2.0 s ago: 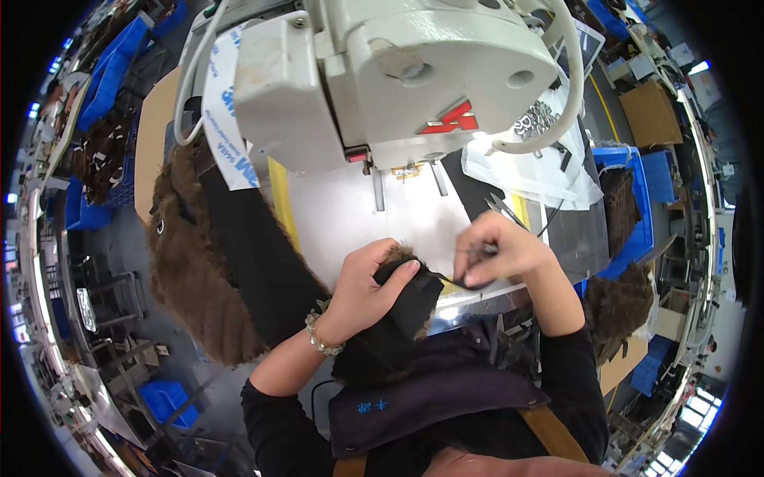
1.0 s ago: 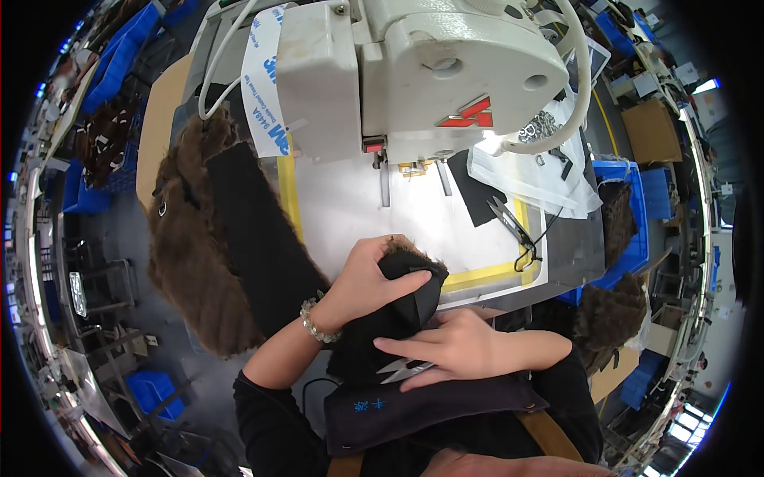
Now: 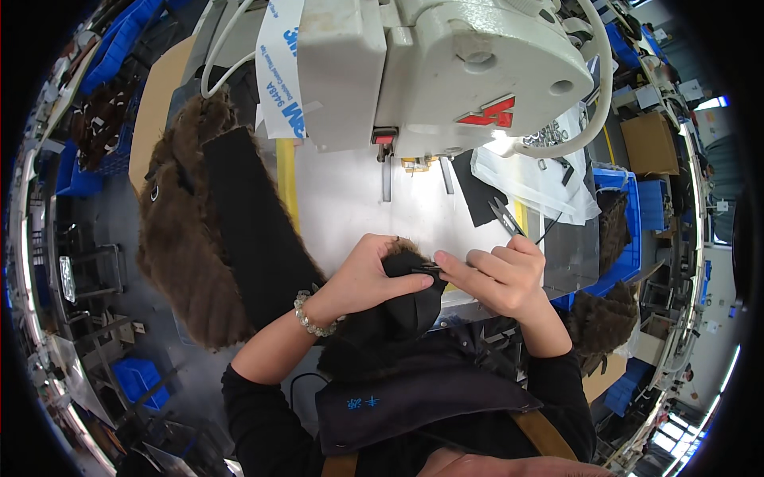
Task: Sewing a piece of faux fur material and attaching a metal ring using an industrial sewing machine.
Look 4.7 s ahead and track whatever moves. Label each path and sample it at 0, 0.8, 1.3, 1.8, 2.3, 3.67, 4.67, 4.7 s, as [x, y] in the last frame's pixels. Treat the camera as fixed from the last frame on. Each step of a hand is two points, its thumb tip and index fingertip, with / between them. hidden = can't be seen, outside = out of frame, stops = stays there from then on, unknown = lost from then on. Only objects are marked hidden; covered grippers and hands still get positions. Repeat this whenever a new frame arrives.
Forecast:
brown faux fur piece with black backing: [384, 320] [384, 321] [382, 323] [383, 324] [385, 315] [381, 313] [386, 291] [387, 291]
black fabric strip: [425, 305] [425, 308] [424, 308] [427, 309] [423, 261] [418, 297] [481, 258] [485, 258]
metal thread snips: [430, 270] [438, 273] [436, 274] [439, 267] [431, 287] [437, 301] [495, 246] [501, 243]
left hand: [430, 281]/[425, 268] [430, 288]/[429, 270] [429, 287]/[426, 273] [431, 287]/[428, 275] [418, 248]/[418, 257] [407, 249]/[400, 255] [385, 217]/[387, 223] [386, 218]/[387, 224]
right hand: [457, 274]/[447, 254] [466, 276]/[457, 259] [458, 275]/[449, 260] [459, 271]/[455, 255] [413, 291]/[437, 260] [423, 300]/[418, 284] [477, 249]/[477, 237] [483, 242]/[483, 230]

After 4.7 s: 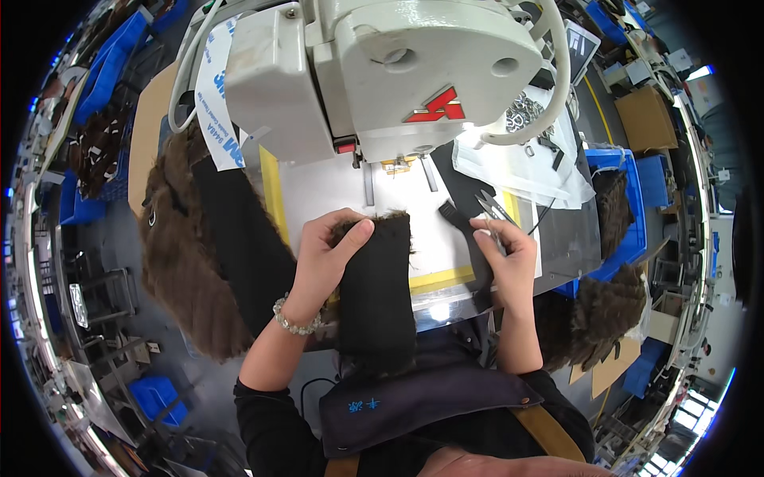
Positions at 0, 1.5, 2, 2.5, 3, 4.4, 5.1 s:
brown faux fur piece with black backing: [377, 293] [394, 311] [395, 312] [388, 314] [389, 324] [415, 281] [424, 303]
metal thread snips: [492, 236] [519, 201] stops
left hand: [370, 222]/[373, 227] [381, 269]/[400, 253] [387, 269]/[395, 262] [355, 287]/[348, 292] [367, 288]/[375, 280] [394, 238]/[373, 196] [408, 289]/[413, 280]
right hand: [474, 236]/[474, 224] [404, 275]/[407, 284] [405, 287]/[428, 300] [401, 289]/[424, 303] [393, 301]/[379, 291] [415, 253]/[414, 227] [436, 256]/[414, 252]

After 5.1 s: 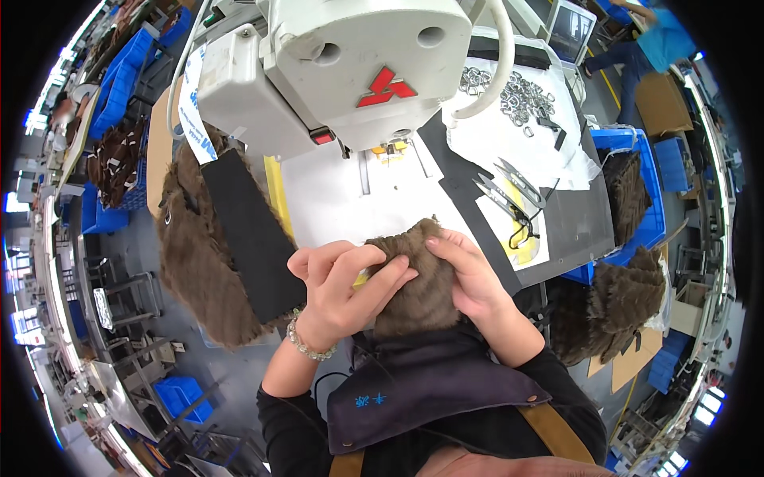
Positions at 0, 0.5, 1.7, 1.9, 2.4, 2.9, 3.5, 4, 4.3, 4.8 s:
left hand: [403, 273]/[403, 262] [404, 272]/[406, 262] [392, 261]/[392, 260] [391, 257]/[390, 260] [389, 257]/[386, 258] [397, 263]/[397, 265] [384, 259]/[386, 259] [385, 273]/[382, 270] [384, 275]/[381, 272] [390, 257]/[389, 256]

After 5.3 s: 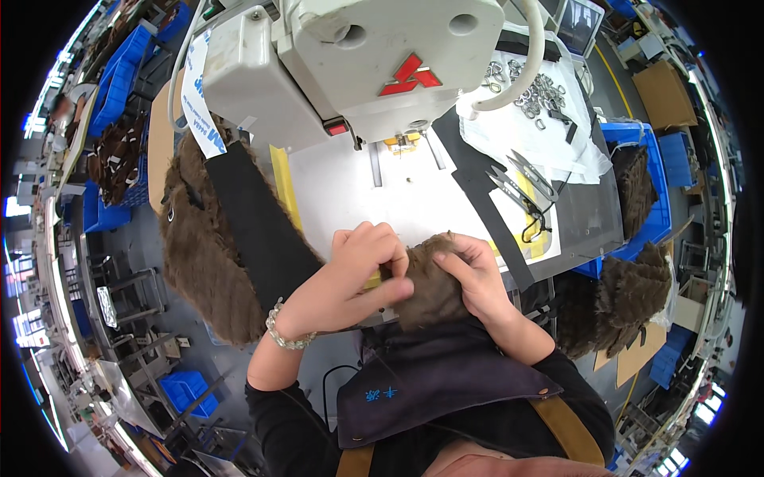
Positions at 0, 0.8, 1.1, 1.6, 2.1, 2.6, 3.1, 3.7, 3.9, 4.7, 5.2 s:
black fabric strip: [499, 230] [499, 230] [499, 230] [499, 230] [499, 230] [499, 230] [499, 230] [493, 224] [479, 241] [446, 218] [428, 199]
left hand: [402, 287]/[389, 279] [390, 273]/[402, 265] [386, 268]/[388, 264] [405, 325]/[402, 322] [388, 281]/[369, 279] [404, 255]/[404, 249] [404, 259]/[407, 252] [421, 261]/[433, 244] [444, 244]/[464, 217] [421, 230]/[417, 186] [426, 230]/[428, 213]
right hand: [430, 254]/[424, 255] [436, 248]/[427, 248] [434, 251]/[427, 255] [434, 250]/[438, 251] [438, 250]/[441, 220] [441, 253]/[446, 221] [436, 255]/[442, 229] [509, 255]/[517, 245] [501, 259]/[507, 250] [485, 240]/[492, 203] [438, 223]/[426, 174]

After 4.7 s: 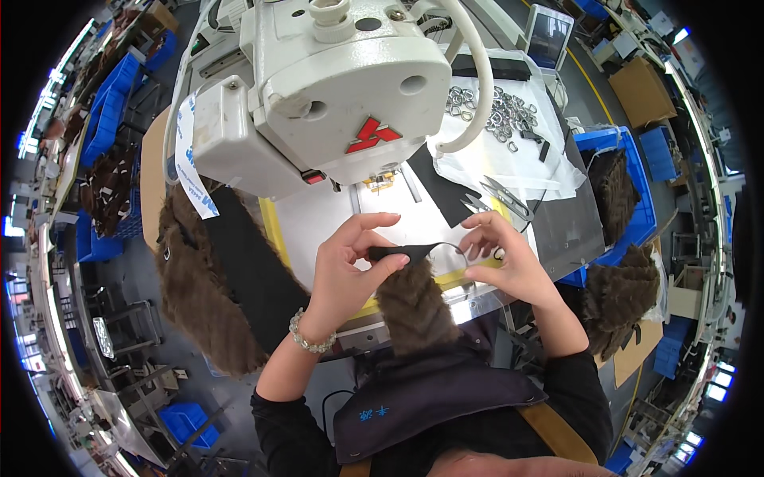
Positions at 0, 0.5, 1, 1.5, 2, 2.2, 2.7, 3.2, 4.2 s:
black fabric strip: [424, 249] [404, 234] [425, 221] [416, 216] [427, 214] [428, 214] [421, 217] [407, 228] [414, 213]
left hand: [401, 262]/[394, 221] [403, 263]/[403, 248] [401, 271]/[412, 263] [387, 271]/[393, 269] [400, 264]/[401, 252] [398, 264]/[401, 254] [383, 256]/[384, 254] [389, 274]/[402, 259] [401, 280]/[413, 272]
right hand: [463, 266]/[467, 230] [416, 255]/[401, 211] [432, 218]/[416, 207] [415, 257]/[414, 251] [416, 257]/[418, 250] [416, 256]/[420, 249] [418, 257]/[422, 248] [419, 241]/[413, 228] [425, 214]/[412, 186]

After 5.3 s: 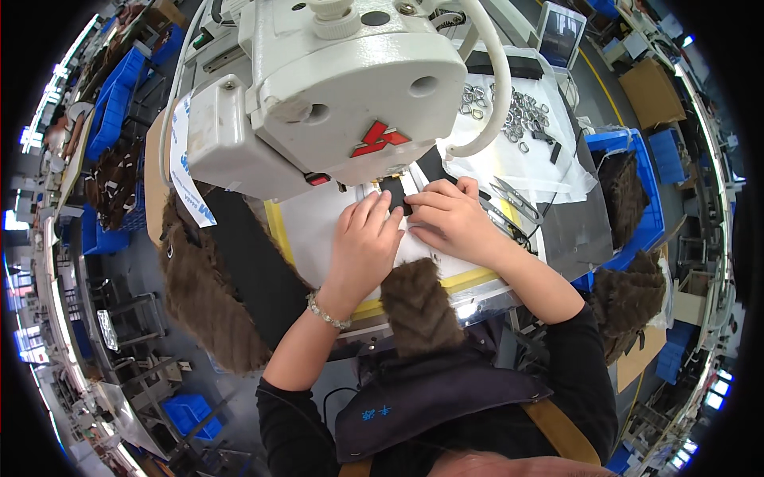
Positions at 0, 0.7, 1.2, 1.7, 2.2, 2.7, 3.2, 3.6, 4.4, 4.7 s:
left hand: [398, 231]/[397, 214] [397, 234]/[398, 205] [400, 228]/[403, 199] [403, 228]/[401, 198] unknown
right hand: [418, 233]/[416, 220] [418, 231]/[408, 204] [421, 222]/[415, 195] [425, 219]/[418, 188] [426, 217]/[418, 187] [429, 220]/[432, 205] [429, 281]/[421, 265] stops

